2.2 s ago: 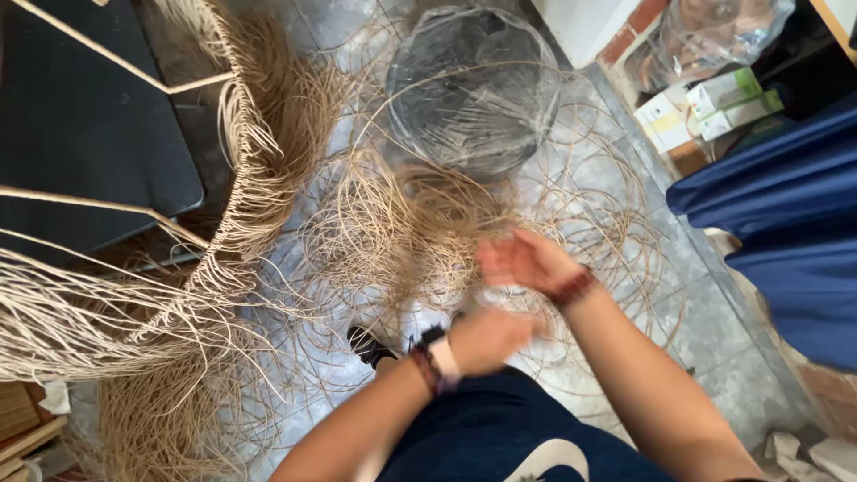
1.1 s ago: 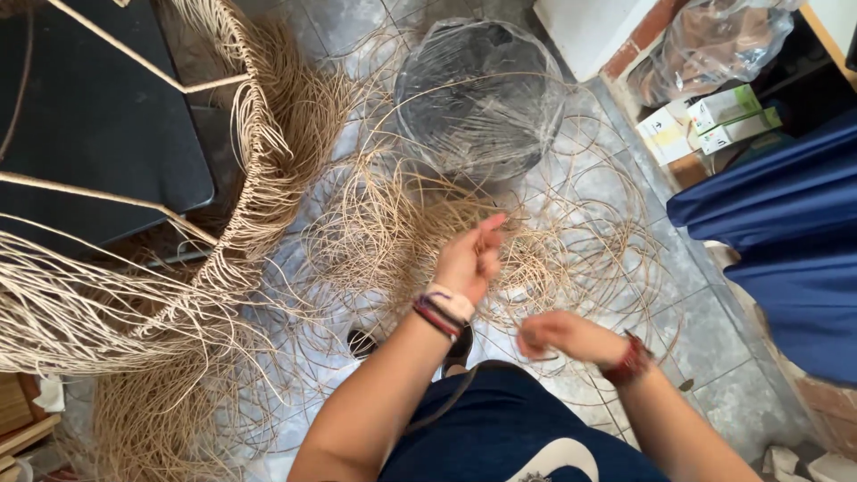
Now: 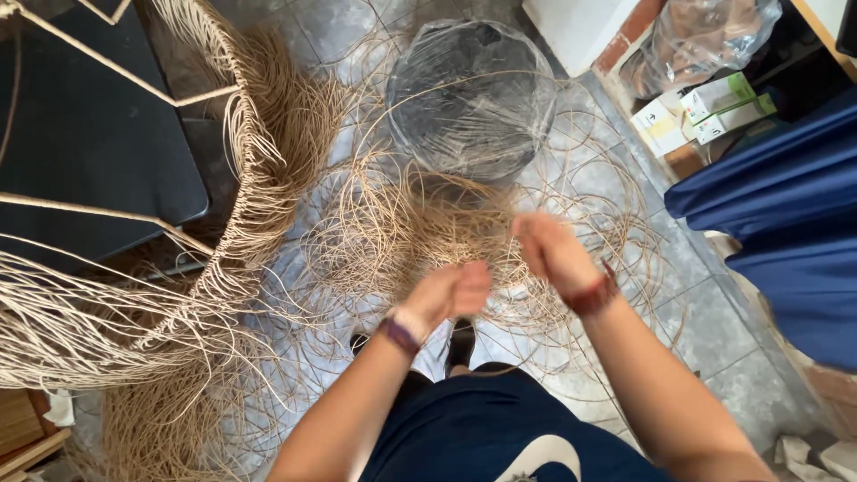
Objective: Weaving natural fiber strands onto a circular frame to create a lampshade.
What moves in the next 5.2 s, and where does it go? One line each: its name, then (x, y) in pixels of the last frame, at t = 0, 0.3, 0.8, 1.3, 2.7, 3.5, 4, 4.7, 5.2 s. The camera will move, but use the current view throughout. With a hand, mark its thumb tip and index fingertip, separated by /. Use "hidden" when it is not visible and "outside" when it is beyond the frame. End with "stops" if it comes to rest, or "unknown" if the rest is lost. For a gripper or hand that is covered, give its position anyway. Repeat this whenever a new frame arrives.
long tan fiber strand: (498, 261) (496, 283) (489, 316) (483, 288) (480, 271) (480, 270) (514, 266) (427, 288) (267, 329)
left hand: (463, 265)/(484, 263) (497, 271)/(507, 283) (471, 237)/(492, 233) (477, 253)/(494, 247) (468, 207)/(494, 207) (441, 202)/(459, 229) (401, 254)/(408, 274) (360, 345)/(349, 322) (201, 401)/(189, 388)
right hand: (527, 230)/(516, 234) (519, 273)/(497, 285) (508, 315)/(496, 316) (510, 287)/(498, 301) (499, 285)/(505, 319) (531, 287)/(515, 290) (591, 279)/(598, 295) (502, 279)/(512, 280) (327, 295)/(327, 290)

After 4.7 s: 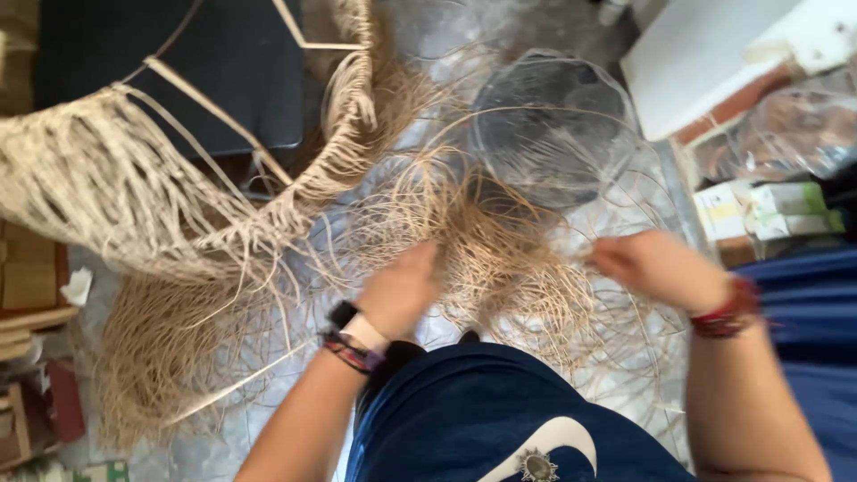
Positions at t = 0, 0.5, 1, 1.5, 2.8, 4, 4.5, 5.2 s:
long tan fiber strand: (516, 257) (369, 243) (223, 229) (187, 226) (173, 139) (174, 102) (174, 94) (193, 118)
left hand: (436, 290)/(431, 266) (288, 287)/(279, 274) (166, 288)/(153, 290) (150, 274)/(136, 254) (135, 183)/(138, 168) (148, 99)/(164, 96) (182, 95)/(156, 95) (219, 135)/(237, 127)
right hand: (590, 269)/(595, 275) (435, 229)/(431, 227) (279, 205)/(295, 210) (225, 195)/(243, 201) (221, 98)/(210, 110) (217, 120)/(211, 122) (177, 92)/(172, 93) (197, 112)/(200, 115)

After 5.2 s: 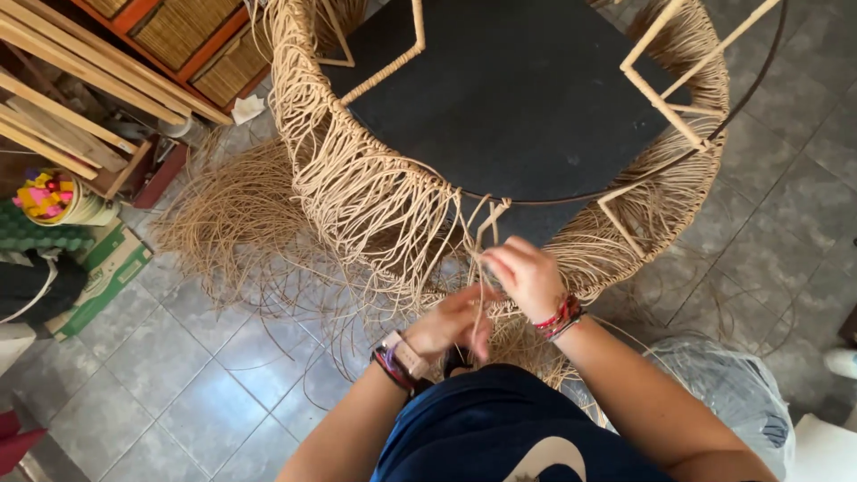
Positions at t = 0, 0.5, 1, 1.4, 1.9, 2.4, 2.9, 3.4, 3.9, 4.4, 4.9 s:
long tan fiber strand: (478, 257) (469, 258) (463, 254) (463, 255) (460, 256) (462, 256) (459, 246) (460, 251) (477, 222) (474, 206) (471, 215)
left hand: (482, 301)/(501, 300) (486, 291)/(498, 279) (467, 306)/(485, 298) (462, 336)/(468, 359) (462, 314)/(473, 313) (460, 315)/(464, 321) (454, 332)/(454, 341) (469, 275)/(467, 243) (464, 181)/(468, 183) (458, 129)/(455, 137) (432, 157)/(440, 150)
right hand: (486, 258)/(485, 258) (477, 252)/(474, 259) (470, 251)/(469, 255) (470, 249)/(463, 255) (470, 250)/(464, 253) (470, 255)/(463, 259) (477, 251)/(468, 252) (470, 259)/(459, 264) (494, 255)/(476, 247) (494, 271)/(476, 268) (491, 288)/(473, 287)

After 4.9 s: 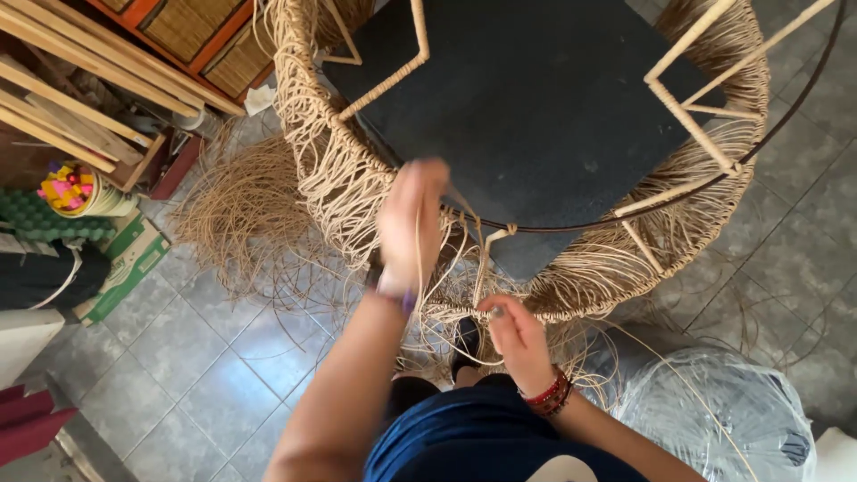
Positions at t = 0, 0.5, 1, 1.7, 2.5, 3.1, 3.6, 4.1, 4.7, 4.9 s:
long tan fiber strand: (477, 238) (472, 264) (420, 255) (417, 293) hidden hidden hidden hidden hidden hidden
left hand: (435, 181)/(443, 172) (474, 292)/(484, 297) (400, 275)/(410, 265) (403, 355)/(399, 350) outside outside outside outside outside outside
right hand: (497, 312)/(479, 310) (495, 244)/(497, 225) (463, 218)/(459, 207) (466, 415)/(472, 389) outside outside outside outside outside outside

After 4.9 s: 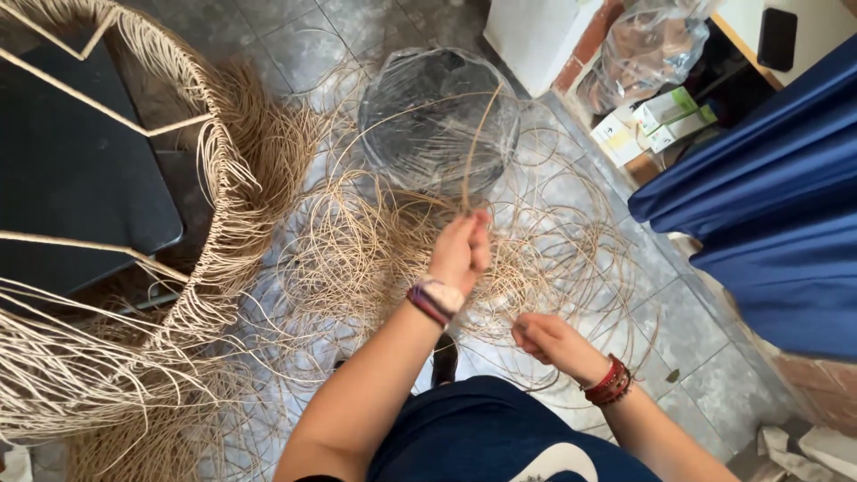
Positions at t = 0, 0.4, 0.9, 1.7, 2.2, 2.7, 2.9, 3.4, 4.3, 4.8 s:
long tan fiber strand: (490, 284) (506, 285) (477, 286) (459, 289) (467, 265) (462, 263) (492, 254) (478, 257) (489, 274) (472, 272)
left hand: (474, 217)/(487, 221) (497, 340)/(503, 340) (456, 216)/(480, 208) (445, 225)/(471, 220) (459, 274)/(477, 269) (469, 280)/(484, 293) (462, 287)/(475, 290) (500, 297)/(509, 304) (448, 230)/(473, 239) (324, 259)/(337, 270)
right hand: (520, 321)/(511, 335) (522, 204)/(496, 205) (496, 320)/(492, 331) (496, 338)/(501, 349) (487, 254)/(479, 274) (511, 224)/(488, 205) (520, 203)/(504, 207) (487, 267)/(470, 282) (523, 302)/(507, 318) (616, 279)/(611, 290)

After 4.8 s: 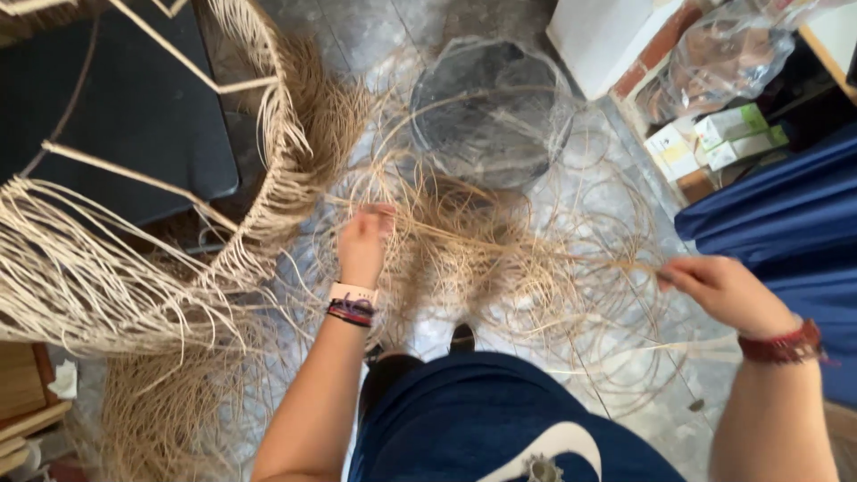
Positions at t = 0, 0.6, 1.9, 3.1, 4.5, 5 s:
long tan fiber strand: (516, 250) (417, 255) (157, 316) (80, 233) (74, 186) (70, 172)
left hand: (376, 217)/(387, 229) (317, 305)/(320, 304) (172, 336)/(148, 315) (45, 314)/(54, 307) (125, 197)/(139, 198) (52, 166)/(46, 168)
right hand: (663, 278)/(654, 289) (518, 234)/(531, 249) (162, 323)/(180, 317) (112, 160)/(119, 171) (81, 177)/(56, 180) (78, 164)/(63, 159)

